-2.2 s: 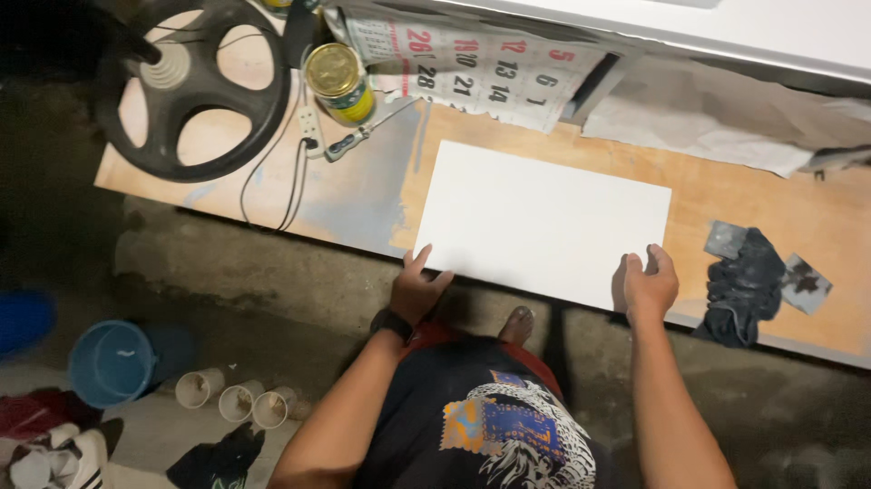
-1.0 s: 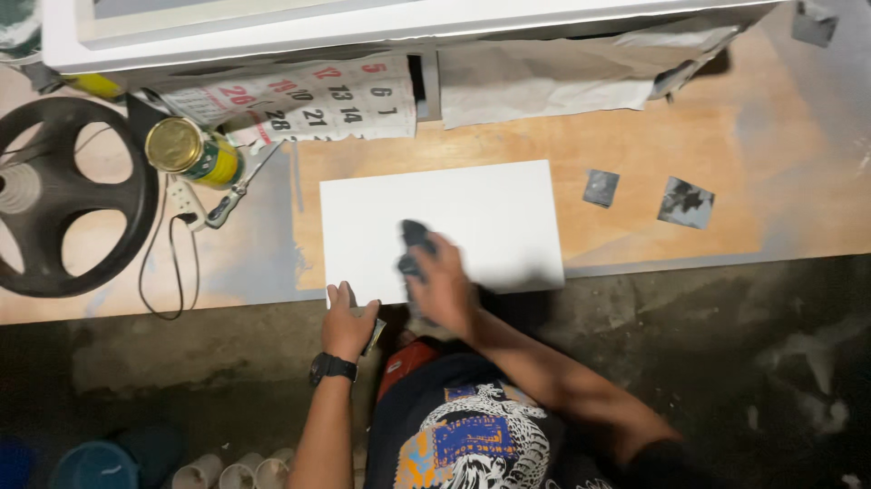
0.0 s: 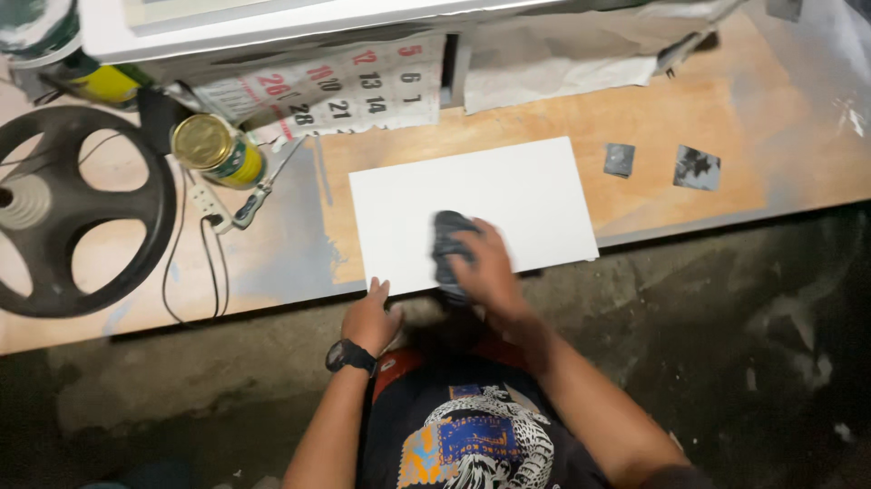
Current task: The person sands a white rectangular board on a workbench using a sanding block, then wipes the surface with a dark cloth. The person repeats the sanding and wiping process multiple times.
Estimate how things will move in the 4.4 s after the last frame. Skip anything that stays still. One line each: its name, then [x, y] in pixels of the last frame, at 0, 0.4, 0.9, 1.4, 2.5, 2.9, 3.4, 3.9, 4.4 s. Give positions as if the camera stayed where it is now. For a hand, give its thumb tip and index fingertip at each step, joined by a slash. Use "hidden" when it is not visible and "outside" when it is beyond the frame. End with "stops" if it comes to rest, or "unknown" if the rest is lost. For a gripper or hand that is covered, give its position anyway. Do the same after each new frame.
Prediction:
dark cloth rag: [452, 251] [375, 212] [543, 198] [588, 335] [399, 352] [432, 259] [597, 338] [576, 303] [545, 181]
folded gray sandpaper piece: hidden hidden hidden hidden hidden [381, 348] [433, 331] [487, 312] [386, 294]
left hand: [399, 307]/[386, 282] [392, 323]/[385, 292] [399, 326]/[385, 292] [404, 334]/[397, 305] [348, 362]/[343, 360] [382, 311]/[372, 297] [464, 315]/[464, 291] [509, 279]/[515, 290] [376, 281]/[374, 266]
right hand: [454, 256]/[453, 235] [369, 215]/[362, 199] [553, 177]/[560, 164] [567, 288]/[576, 282] [415, 356]/[391, 356] [454, 288]/[430, 275] [615, 345]/[620, 326] [607, 299]/[609, 283] [562, 155]/[555, 141]

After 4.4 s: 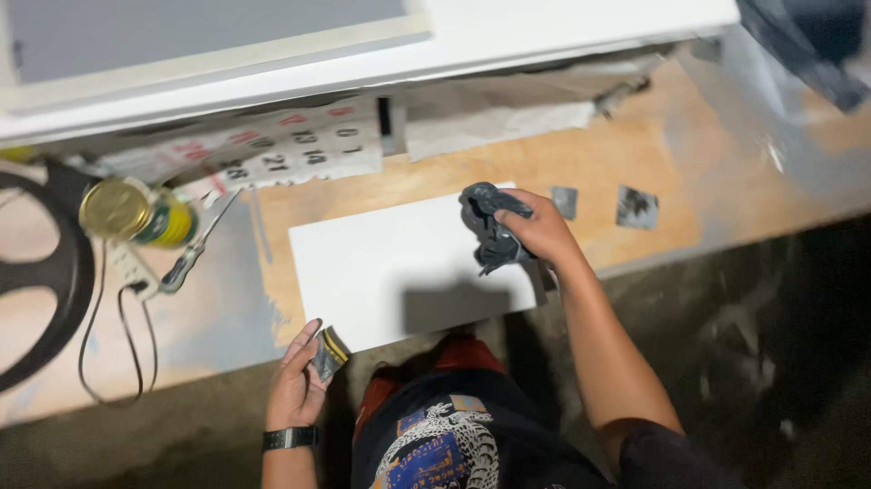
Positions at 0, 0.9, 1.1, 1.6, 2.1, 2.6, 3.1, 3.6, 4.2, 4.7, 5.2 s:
dark cloth rag: [493, 224] [584, 201] [634, 181] [643, 169] stops
folded gray sandpaper piece: [329, 353] [439, 279] [476, 270] [533, 270] [425, 296] [319, 311] [349, 341] [387, 342] [399, 315] [525, 279] [518, 278]
left hand: [317, 341]/[317, 322] [433, 279]/[432, 262] [474, 268]/[473, 251] [536, 267]/[532, 259] [418, 308]/[417, 292] [309, 325]/[305, 311] [316, 348]/[321, 358] [378, 351]/[385, 349] [402, 333]/[408, 338] [446, 329]/[418, 292] [459, 352]/[443, 305]
right hand: [500, 212]/[494, 196] [630, 154]/[630, 179] [693, 136]/[690, 135] [518, 273]/[519, 258] [432, 283]/[425, 283] [331, 304]/[336, 294] [373, 354]/[381, 333] [389, 356]/[390, 333] [406, 325]/[408, 297] [530, 288]/[524, 268] [526, 291]/[517, 272]

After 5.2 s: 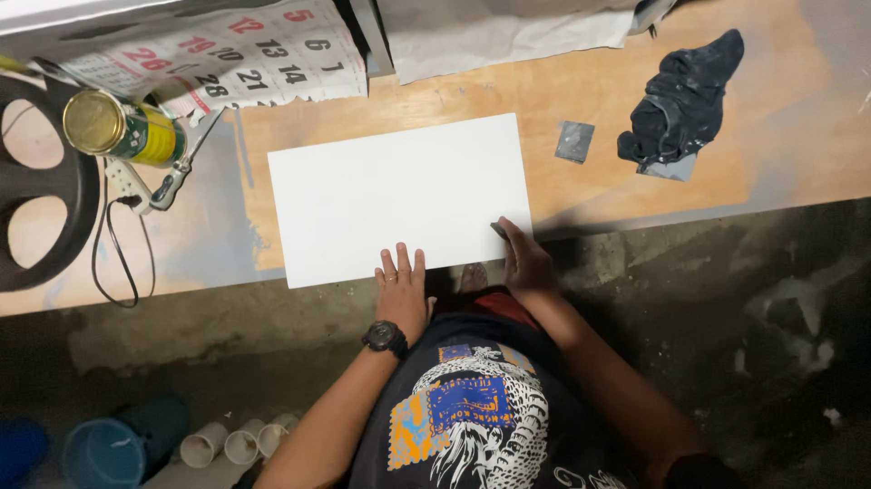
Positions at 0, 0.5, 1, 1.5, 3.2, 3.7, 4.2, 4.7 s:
folded gray sandpaper piece: [499, 230] [468, 254] [495, 249] [476, 245] [414, 206] [419, 228] [422, 239] [439, 248]
left hand: [432, 300]/[418, 252] [424, 276]/[411, 244] [379, 256]/[333, 241] [328, 278]/[303, 254] [427, 479]/[411, 443] [360, 295]/[315, 243] [344, 285]/[292, 232] [344, 284]/[291, 230]
right hand: [507, 243]/[499, 222] [478, 265]/[465, 247] [502, 262]/[495, 244] [478, 254]/[472, 235] [428, 221]/[410, 202] [434, 244]/[415, 222] [436, 255]/[418, 234] [454, 272]/[435, 243]

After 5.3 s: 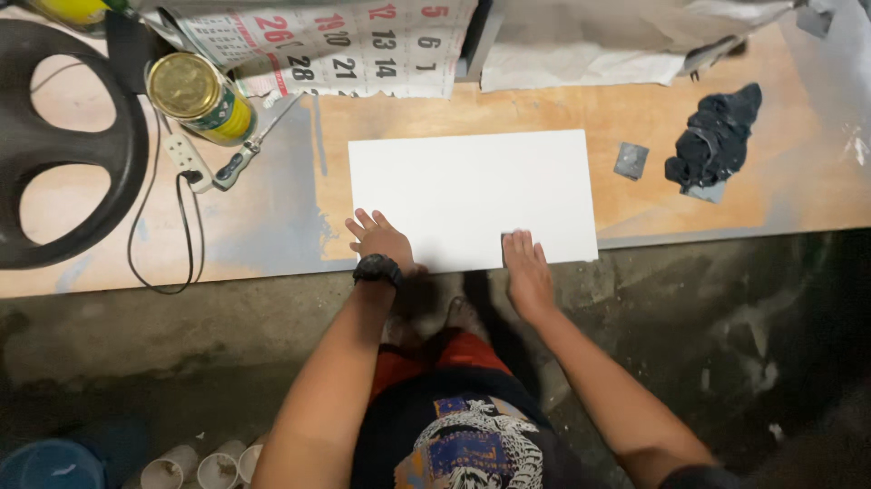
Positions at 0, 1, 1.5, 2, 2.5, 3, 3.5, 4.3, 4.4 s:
folded gray sandpaper piece: [506, 239] [489, 207] [474, 189] [463, 206] [471, 243] [494, 261] [486, 230] [526, 252] [519, 226]
left hand: [398, 247]/[374, 211] [394, 246]/[373, 212] [404, 259]/[370, 214] [412, 267]/[369, 214] [421, 270]/[369, 215] stops
right hand: [518, 266]/[507, 233] [507, 239]/[489, 210] [487, 219]/[473, 189] [479, 231]/[464, 203] [487, 263]/[469, 237] [510, 283]/[490, 252] [505, 252]/[487, 221] [540, 277]/[524, 244] [530, 247]/[518, 216]

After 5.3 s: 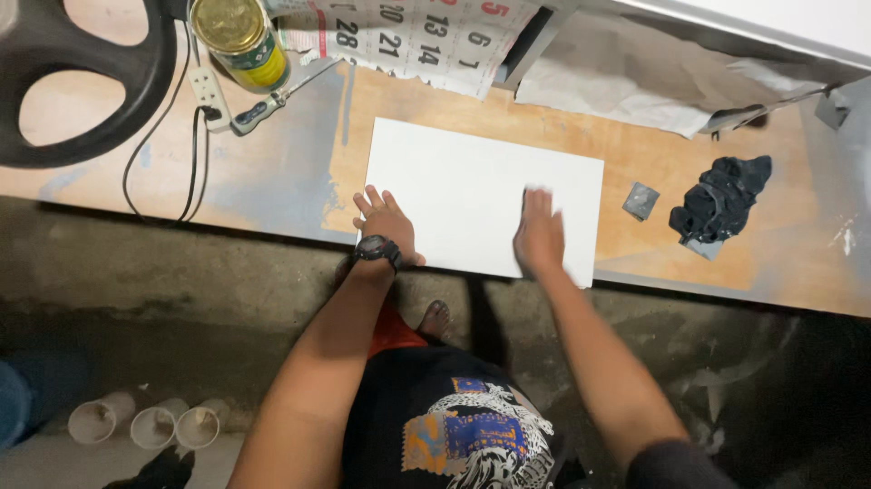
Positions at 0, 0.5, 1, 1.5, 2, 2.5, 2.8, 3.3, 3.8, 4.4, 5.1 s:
folded gray sandpaper piece: [528, 197] [511, 205] [484, 216] [474, 254] [479, 271] [474, 254] [470, 210] [477, 257] [466, 263] [452, 242] [457, 259]
right hand: [530, 224]/[530, 197] [514, 228]/[512, 201] [495, 243]/[485, 215] [492, 273]/[471, 247] [497, 292]/[476, 266] [490, 277]/[472, 246] [484, 234]/[469, 204] [492, 287]/[476, 253] [479, 287]/[465, 253] [471, 270]/[451, 235] [473, 282]/[455, 255]

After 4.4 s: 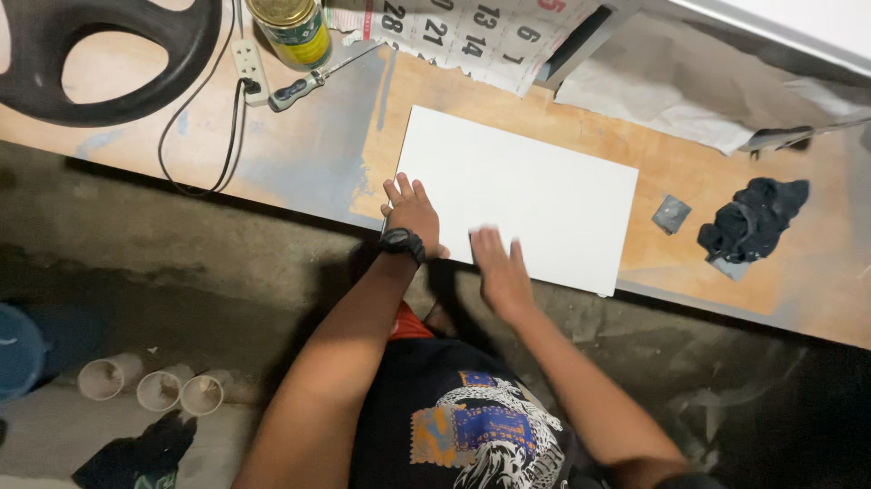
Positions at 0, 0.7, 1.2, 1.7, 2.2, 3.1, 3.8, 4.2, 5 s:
folded gray sandpaper piece: [475, 238] [479, 255] [482, 247] [475, 185] [476, 180] [476, 216] [491, 237] [502, 172] [476, 214]
right hand: [491, 267]/[475, 231] [492, 279]/[477, 251] [491, 265]/[483, 237] [478, 206]/[475, 184] [482, 200]/[475, 176] [492, 243]/[478, 214] [505, 263]/[489, 230] [513, 205]/[504, 171] [492, 243]/[476, 211]

